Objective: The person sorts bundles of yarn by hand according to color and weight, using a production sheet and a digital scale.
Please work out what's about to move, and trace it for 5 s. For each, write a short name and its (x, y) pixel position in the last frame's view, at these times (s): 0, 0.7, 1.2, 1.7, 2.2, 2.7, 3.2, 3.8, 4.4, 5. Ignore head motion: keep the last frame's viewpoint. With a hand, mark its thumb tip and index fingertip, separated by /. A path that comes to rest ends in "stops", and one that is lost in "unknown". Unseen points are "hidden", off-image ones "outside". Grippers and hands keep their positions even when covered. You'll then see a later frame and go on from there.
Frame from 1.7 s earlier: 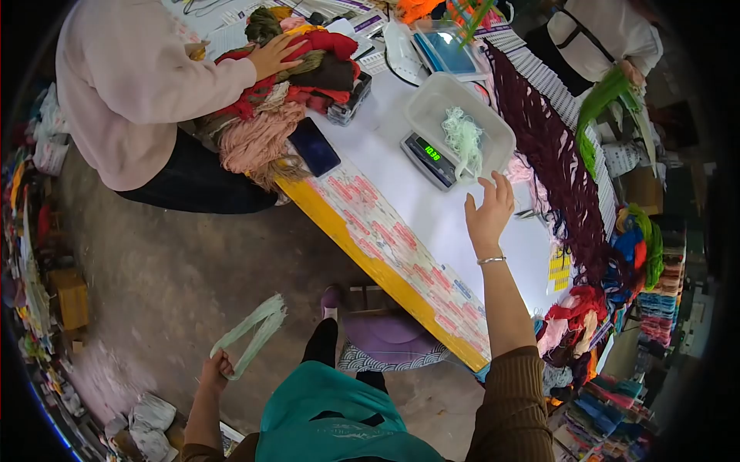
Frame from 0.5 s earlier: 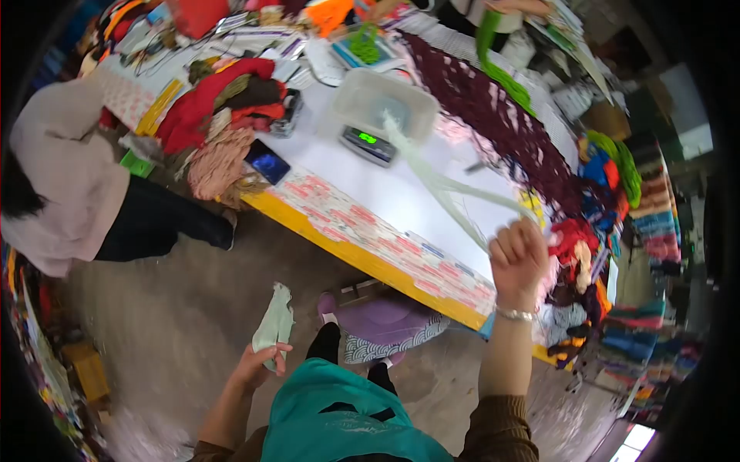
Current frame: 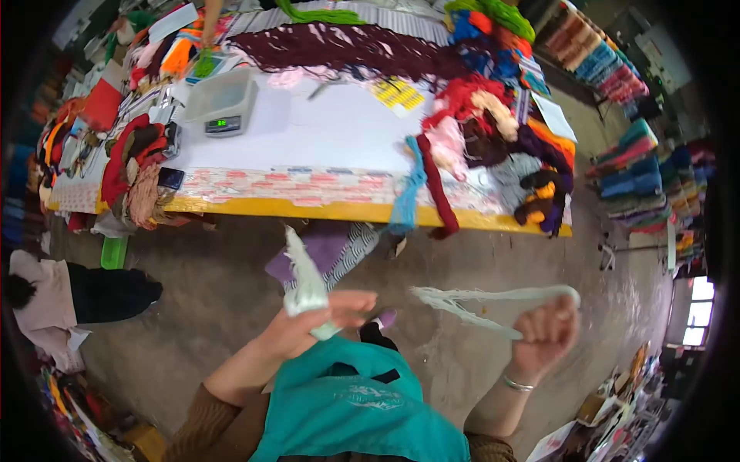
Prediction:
thick pale mint yarn bundle: (306, 289) (488, 310) (521, 267) (535, 240) (561, 245) (604, 276) (577, 259) (589, 248) (567, 184) (555, 179)
thin pale mint yarn bundle: (497, 303) (558, 328) (590, 271) (584, 254) (624, 285) (622, 248) (628, 256) (615, 247) (622, 239) (640, 174)
left hand: (326, 309)/(360, 299) (535, 317)/(545, 316) (567, 265)/(572, 267) (573, 249)/(570, 252) (602, 251)/(602, 257) (648, 272)/(647, 271) (606, 237)/(606, 246) (624, 255)/(627, 242) (577, 160)/(572, 149) (627, 170)/(626, 165)
right hand: (571, 310)/(563, 305) (538, 326)/(536, 326) (571, 274)/(568, 274) (583, 270)/(579, 272) (642, 296)/(642, 291) (613, 274)/(610, 271) (611, 258)/(612, 252) (605, 245)/(601, 248) (638, 246)/(635, 250) (643, 175)/(643, 176)

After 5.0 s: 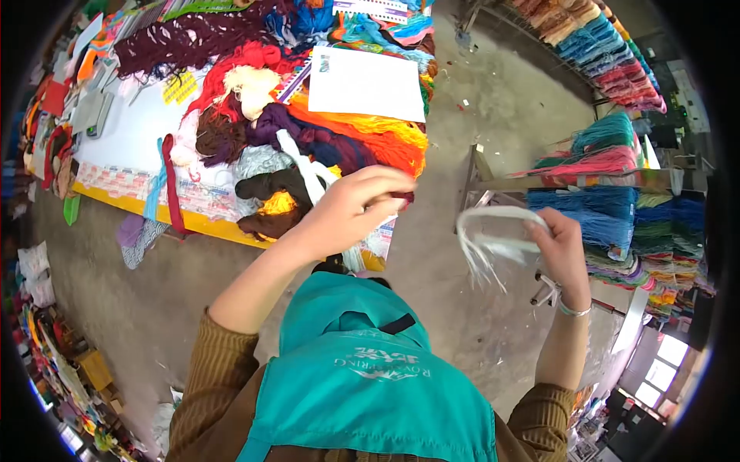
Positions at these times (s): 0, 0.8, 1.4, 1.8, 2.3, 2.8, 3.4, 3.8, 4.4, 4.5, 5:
thin pale mint yarn bundle: (491, 225) (571, 111) (497, 59) (473, 27) outside (401, 21) (394, 44) (393, 41) (377, 67) (375, 68) (382, 55)
purple and white yarn organizer card with threads: (370, 7) (370, 7) (370, 7) (370, 7) outside (390, 34) (384, 38) (383, 35) (379, 48) stops
left hand: (394, 206)/(408, 190) (568, 117)/(561, 113) (492, 59)/(493, 63) (418, 22)/(418, 29) (375, 3)/(372, 4) (396, 48)/(388, 50) (388, 52)/(388, 54) (388, 48)/(388, 48) (373, 74)/(372, 80) (372, 73)/(372, 79) (379, 58)/(387, 61)
right hand: (530, 226)/(532, 228) (575, 129)/(545, 76) (500, 62)/(495, 50) (483, 13)/(480, 11) outside (399, 23)/(396, 26) (393, 44)/(389, 43) (390, 40)/(388, 41) (384, 61)/(381, 58) stops

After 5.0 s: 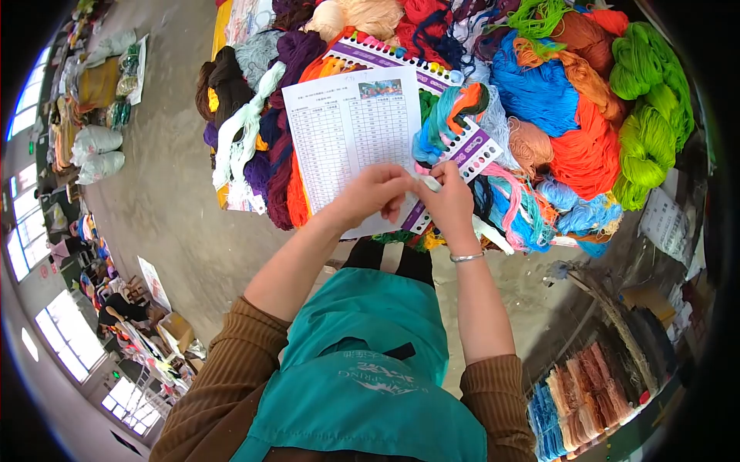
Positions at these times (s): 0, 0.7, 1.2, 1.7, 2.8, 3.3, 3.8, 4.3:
thin pale mint yarn bundle: (430, 182) (430, 176) (326, 144) (324, 149) (329, 150) (318, 144) (311, 142) (332, 183)
purple and white yarn organizer card with threads: (453, 171) (450, 169) (450, 171) (452, 170) (454, 168) (451, 169) (447, 168) (434, 186)
left hand: (410, 179)/(410, 193) (418, 178)/(422, 178) (262, 142)/(260, 137) (380, 178)/(382, 172) (375, 172)/(379, 169) (359, 165)/(360, 160) (342, 170)/(340, 166) (300, 159)/(292, 156)
right hand: (418, 179)/(437, 178) (427, 174)/(431, 170) (421, 186)/(429, 176) (417, 180)/(420, 168) (430, 180)/(433, 180) (424, 184)/(426, 177) (415, 179)/(423, 172) (448, 183)/(462, 182)

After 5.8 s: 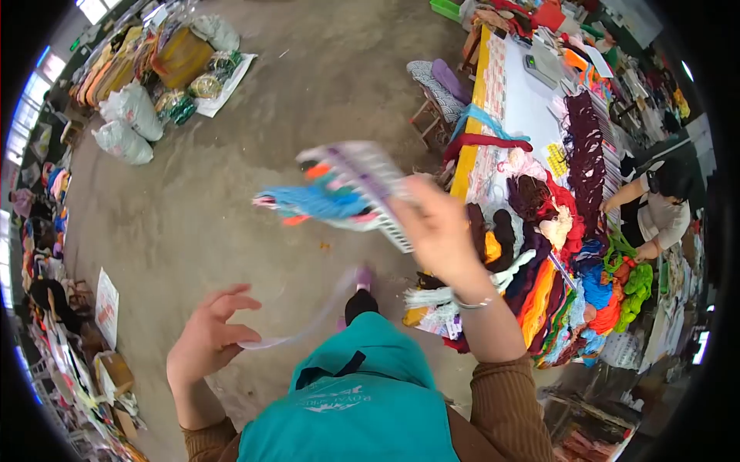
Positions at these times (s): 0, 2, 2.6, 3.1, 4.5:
purple and white yarn organizer card with threads: (368, 187) (331, 6) outside outside outside
printed production sheet: (310, 323) (341, 28) outside outside outside
left hand: (245, 344)/(252, 337) (313, 10)/(317, 5) outside outside outside
right hand: (398, 204)/(394, 194) (463, 26)/(469, 31) outside outside outside

